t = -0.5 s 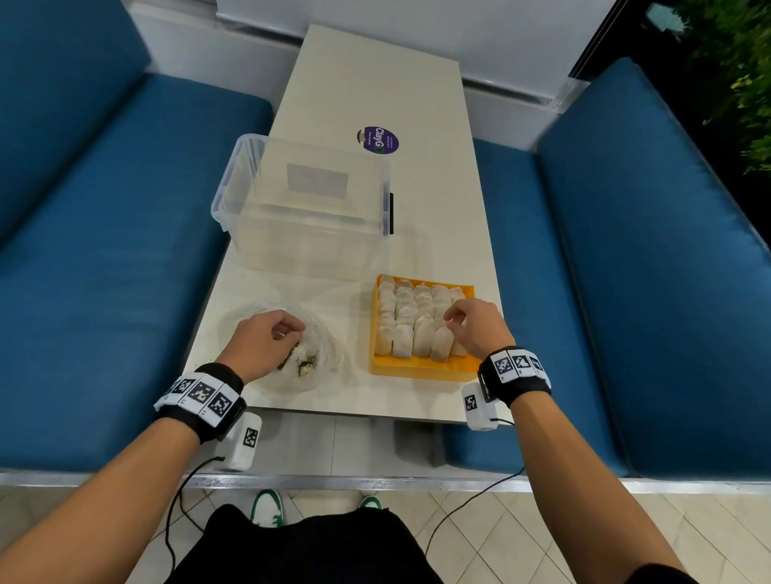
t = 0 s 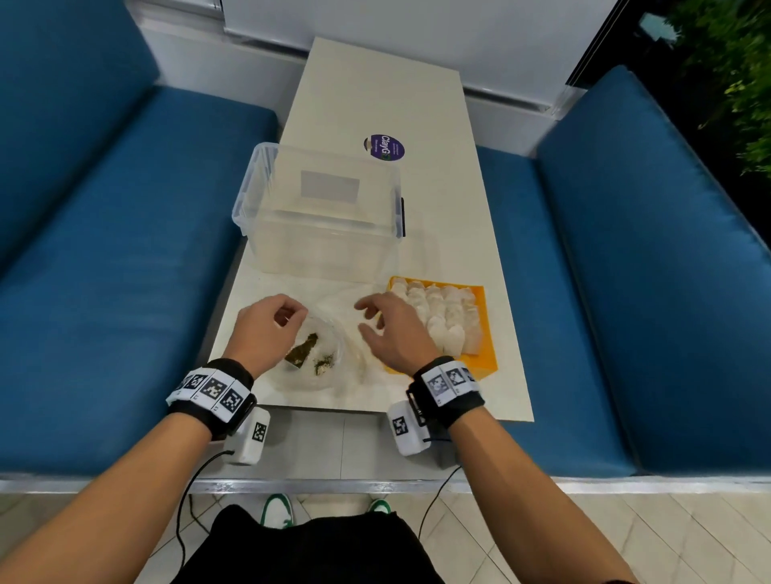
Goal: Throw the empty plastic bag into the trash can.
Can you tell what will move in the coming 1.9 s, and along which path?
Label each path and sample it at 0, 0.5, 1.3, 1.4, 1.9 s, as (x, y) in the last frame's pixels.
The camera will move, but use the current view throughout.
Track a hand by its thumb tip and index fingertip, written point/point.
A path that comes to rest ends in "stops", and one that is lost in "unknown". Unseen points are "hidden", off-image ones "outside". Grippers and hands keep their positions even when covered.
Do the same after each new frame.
clear plastic bag: (311, 349) (284, 353) (275, 324) (265, 323) (251, 325)
left hand: (303, 312)/(304, 313) (250, 342)/(246, 310) (293, 344)/(291, 304) (273, 331)/(278, 307) (244, 312)/(236, 299)
right hand: (363, 325)/(360, 307) (315, 376)/(327, 326) (280, 334)/(282, 304) (274, 324)/(271, 310) (254, 330)/(259, 320)

